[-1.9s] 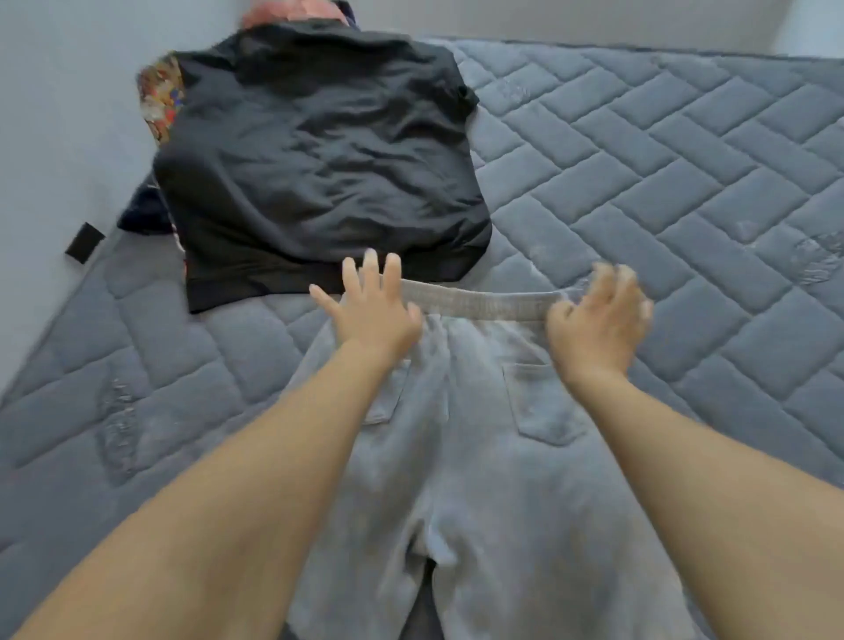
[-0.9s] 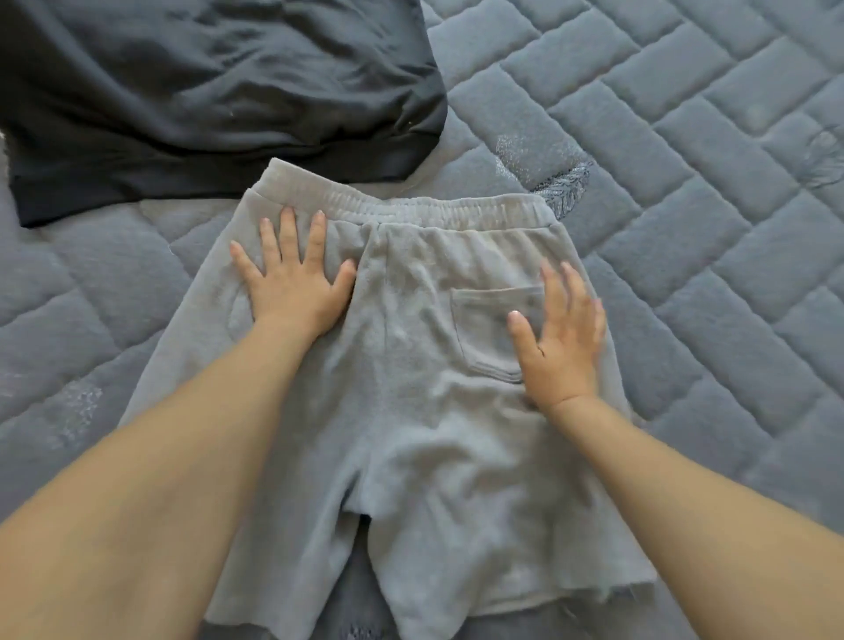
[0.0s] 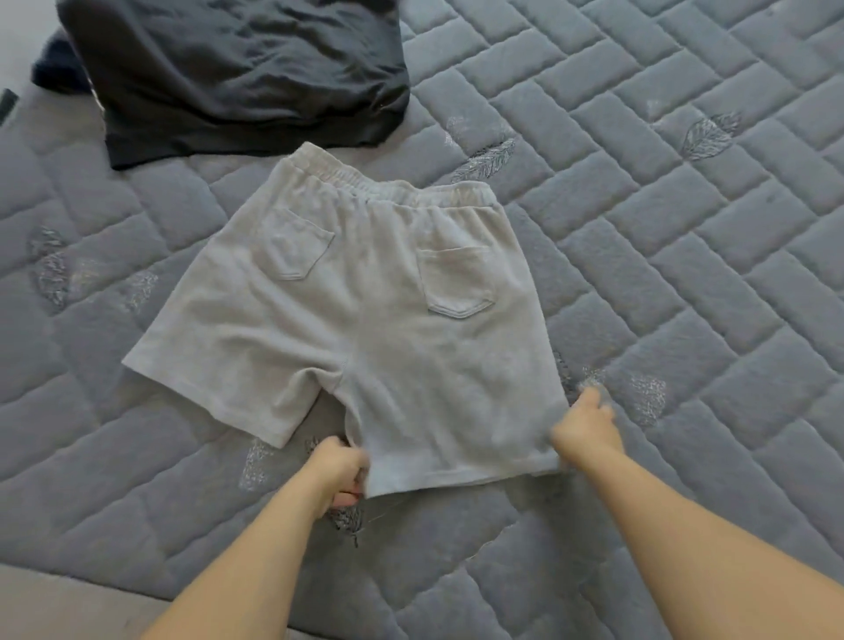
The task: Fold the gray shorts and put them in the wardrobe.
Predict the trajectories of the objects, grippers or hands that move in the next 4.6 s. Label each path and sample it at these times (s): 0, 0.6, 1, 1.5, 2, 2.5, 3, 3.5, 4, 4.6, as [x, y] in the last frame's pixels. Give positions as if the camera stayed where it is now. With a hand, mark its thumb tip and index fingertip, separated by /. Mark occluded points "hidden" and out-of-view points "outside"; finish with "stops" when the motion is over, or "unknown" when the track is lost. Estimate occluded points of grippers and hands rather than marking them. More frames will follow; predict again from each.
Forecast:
gray shorts: [363, 323] [375, 328] [356, 338] [348, 327] [462, 340] [456, 335] [453, 343] [448, 337] [449, 332] [447, 311]
left hand: [362, 468]/[360, 464] [170, 341]/[178, 344] [134, 374]/[145, 374] [282, 283]/[290, 290] [417, 429]/[398, 404] [352, 412]/[350, 424] [366, 359]/[369, 387] [355, 338]/[336, 345] [434, 218]/[428, 183] [403, 192]/[391, 202]
right hand: [563, 428]/[585, 401] [277, 447]/[287, 400] [259, 456]/[265, 451] [478, 381]/[468, 381] [546, 426]/[549, 429] [572, 410]/[568, 418] [528, 373]/[557, 375] [534, 325]/[548, 330] [532, 222]/[525, 230] [485, 188]/[495, 201]

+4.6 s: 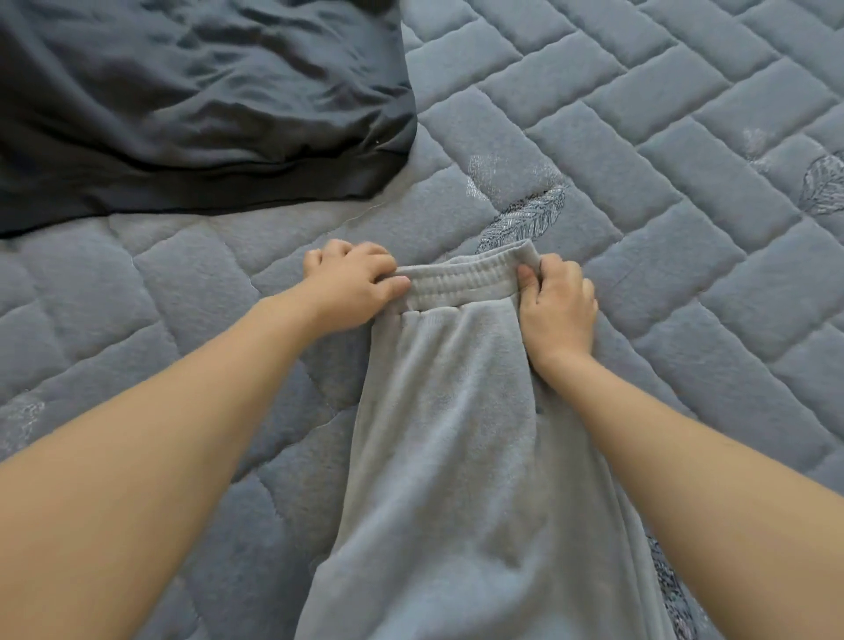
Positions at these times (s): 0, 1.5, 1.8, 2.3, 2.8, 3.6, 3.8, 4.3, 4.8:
gray shorts: [475, 455] [468, 469] [474, 502] [479, 522] [488, 517] [499, 580] [500, 568] stops
left hand: [406, 275]/[390, 287] [433, 356]/[430, 279] [397, 449]/[364, 397] outside outside [353, 623]/[319, 605] [370, 514]/[361, 518] [387, 485]/[383, 488] [393, 420]/[384, 420]
right hand: [526, 266]/[538, 280] [528, 270]/[543, 272] [567, 479]/[619, 459] outside outside outside/[662, 639] [603, 529]/[612, 519] [578, 464]/[597, 458] [576, 422]/[585, 426]

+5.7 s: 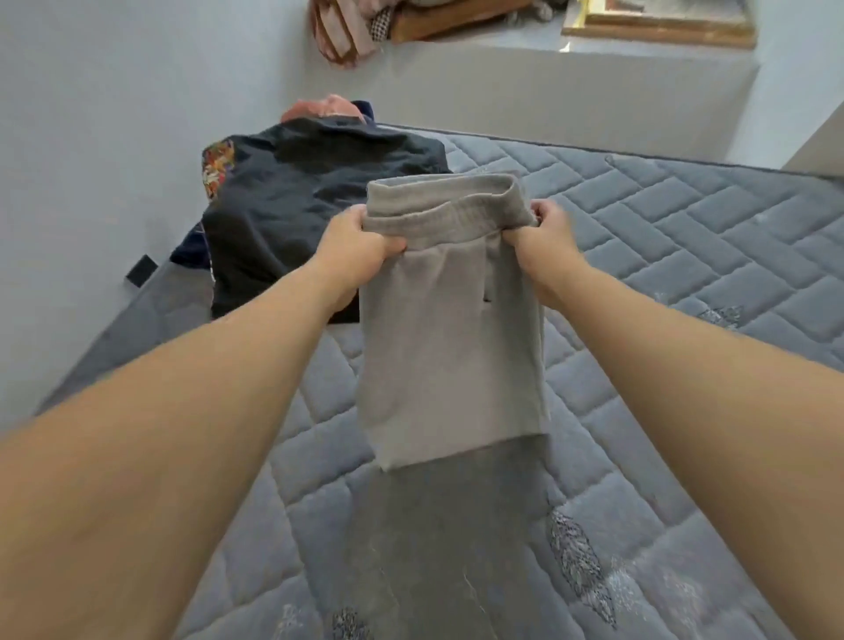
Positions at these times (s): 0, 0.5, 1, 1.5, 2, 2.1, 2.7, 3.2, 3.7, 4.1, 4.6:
gray shorts: [451, 323] [447, 372] [471, 606] [474, 544] [473, 550] [474, 549] [474, 549] outside hidden hidden hidden
left hand: [409, 238]/[398, 213] [412, 498]/[406, 491] outside [439, 485]/[436, 460] [432, 508]/[432, 489] [437, 494]/[436, 481] [458, 499]/[443, 482] [739, 597]/[723, 558] unknown
right hand: [508, 232]/[508, 215] [546, 478]/[556, 465] outside [512, 505]/[519, 504] [518, 491]/[520, 496] [527, 487]/[530, 491] [516, 488]/[520, 495] outside unknown

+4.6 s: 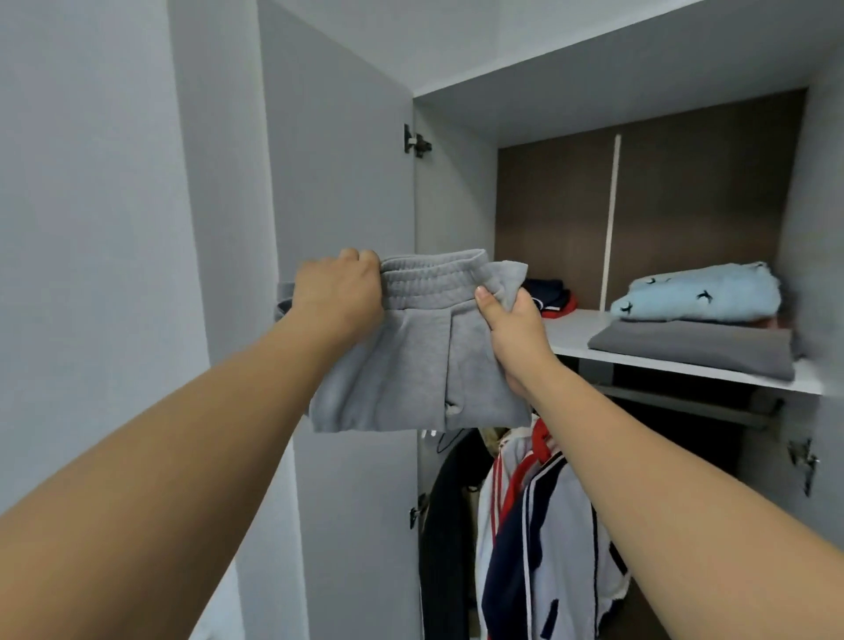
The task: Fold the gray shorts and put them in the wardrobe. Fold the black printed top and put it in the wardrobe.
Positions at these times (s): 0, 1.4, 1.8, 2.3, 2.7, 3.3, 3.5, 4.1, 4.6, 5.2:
gray shorts: [415, 350] [493, 316] [493, 317] [492, 313] [479, 302] [479, 302] [479, 302] hidden hidden hidden
left hand: [359, 282]/[361, 272] [483, 293]/[487, 291] [485, 292]/[487, 291] [482, 287]/[481, 285] [496, 269]/[494, 264] [571, 301]/[576, 292] [624, 304]/[632, 281] unknown
right hand: [477, 286]/[479, 287] [535, 301]/[555, 290] [533, 304]/[540, 305] [534, 302]/[544, 302] [550, 277]/[565, 268] [644, 331]/[680, 313] [716, 345]/[768, 312] unknown

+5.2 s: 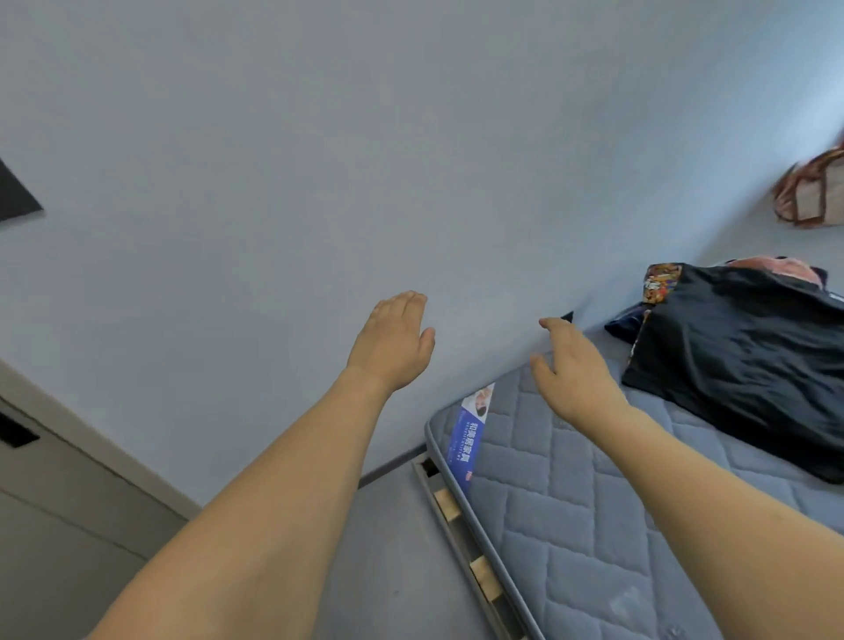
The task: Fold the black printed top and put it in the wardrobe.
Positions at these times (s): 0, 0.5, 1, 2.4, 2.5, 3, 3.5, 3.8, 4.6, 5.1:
black top with printed sleeve: [752, 356] [752, 356] [752, 356] [731, 393] [729, 403] [700, 495] [685, 503] [711, 522] outside outside
left hand: [428, 323]/[419, 291] [580, 334]/[580, 317] [667, 403]/[660, 380] [640, 428]/[645, 418] [632, 450]/[637, 442] [580, 561]/[589, 549] [655, 621]/[670, 615] [684, 637]/[685, 637] [709, 599]/[704, 568] [684, 528]/[683, 498]
right hand: [539, 355]/[546, 321] [668, 373]/[679, 356] [700, 424]/[728, 408] [726, 480]/[722, 472] [717, 500]/[715, 492] [674, 636]/[671, 623] [786, 632]/[813, 611] outside outside/[832, 638] [756, 561]/[778, 548]

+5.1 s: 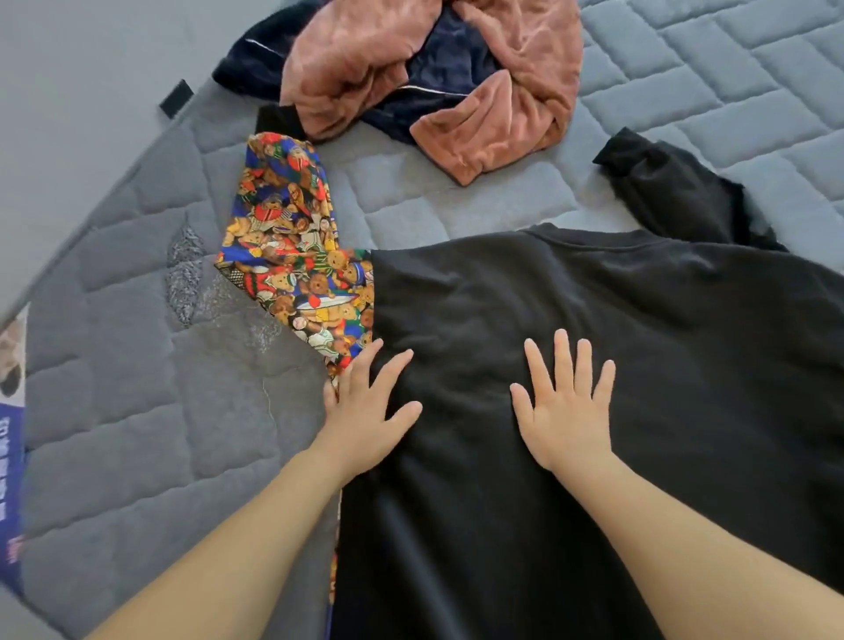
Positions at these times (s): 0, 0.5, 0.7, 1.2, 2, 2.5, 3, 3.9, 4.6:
black top with printed sleeve: [580, 462] [498, 387] [492, 383] [484, 399] [573, 420] [573, 420] [573, 420] [573, 420] [618, 433]
left hand: [418, 402]/[408, 346] [231, 280]/[229, 225] [244, 278]/[264, 265] [150, 327]/[139, 333] [126, 308]/[131, 254] [323, 332]/[282, 298] [351, 370]/[293, 321] [639, 345]/[579, 274] [649, 340]/[581, 274]
right hand: [518, 385]/[539, 343] [379, 276]/[404, 251] [380, 279]/[405, 253] [384, 283]/[408, 256] [385, 281]/[409, 253] [386, 283]/[410, 255] [418, 278]/[420, 249] [781, 270]/[735, 224] outside

